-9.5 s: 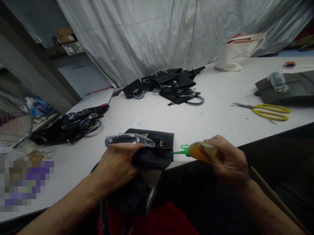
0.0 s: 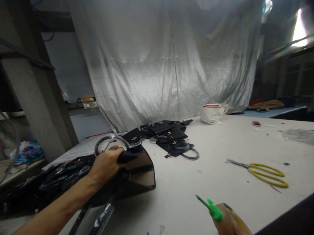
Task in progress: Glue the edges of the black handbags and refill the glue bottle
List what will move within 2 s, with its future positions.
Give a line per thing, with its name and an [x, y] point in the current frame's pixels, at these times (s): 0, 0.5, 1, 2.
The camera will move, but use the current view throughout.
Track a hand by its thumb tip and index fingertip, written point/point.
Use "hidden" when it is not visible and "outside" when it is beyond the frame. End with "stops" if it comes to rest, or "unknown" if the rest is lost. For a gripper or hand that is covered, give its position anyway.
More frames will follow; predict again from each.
amber glue bottle with green nozzle: hidden hidden [210, 166] [177, 141]
black handbag with wrapped handles: [125, 173] [133, 140] [142, 169] [143, 170]
left hand: [121, 159]/[123, 158] [133, 139]/[134, 132] [145, 165]/[147, 165] [146, 167]/[147, 169]

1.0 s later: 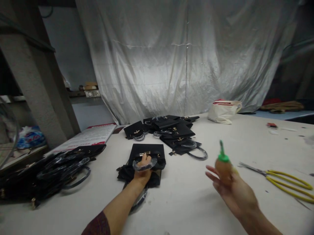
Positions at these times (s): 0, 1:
amber glue bottle with green nozzle: [224, 170] [183, 138]
right hand: [222, 168]/[216, 163] [183, 132]/[183, 133]

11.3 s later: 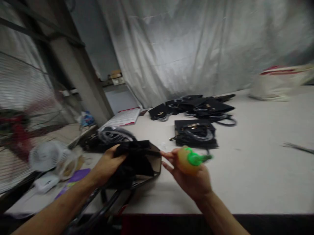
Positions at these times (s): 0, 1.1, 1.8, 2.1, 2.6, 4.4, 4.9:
amber glue bottle with green nozzle: [189, 161] [141, 151] [203, 159] [217, 164] [273, 194] [206, 184] [204, 186]
black handbag with wrapped handles: [133, 164] [122, 176] [128, 157] [134, 153] [133, 163] [145, 212] [147, 213]
left hand: [131, 151]/[129, 152] [137, 167]/[130, 150] [116, 147]/[117, 140] [124, 143]/[126, 136] [131, 135]/[130, 138] [169, 172]/[170, 171] [168, 174]/[171, 172]
right hand: [185, 155]/[176, 151] [143, 139]/[140, 140] [201, 152]/[190, 146] [214, 158]/[204, 150] [269, 186]/[248, 175] [210, 184]/[203, 179] [210, 191]/[202, 181]

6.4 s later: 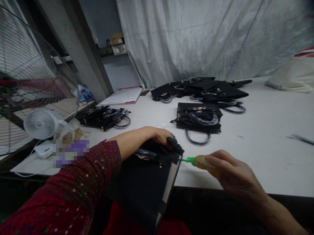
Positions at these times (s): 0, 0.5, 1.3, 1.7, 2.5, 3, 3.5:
amber glue bottle with green nozzle: [206, 163] [206, 161] [207, 162] [209, 161] [207, 165] [207, 167] [207, 170]
right hand: [210, 165]/[200, 158] [214, 163]/[203, 158] [215, 166]/[205, 159] [215, 163]/[205, 157] [214, 165]/[206, 159] [215, 168]/[206, 162] [216, 172]/[206, 166]

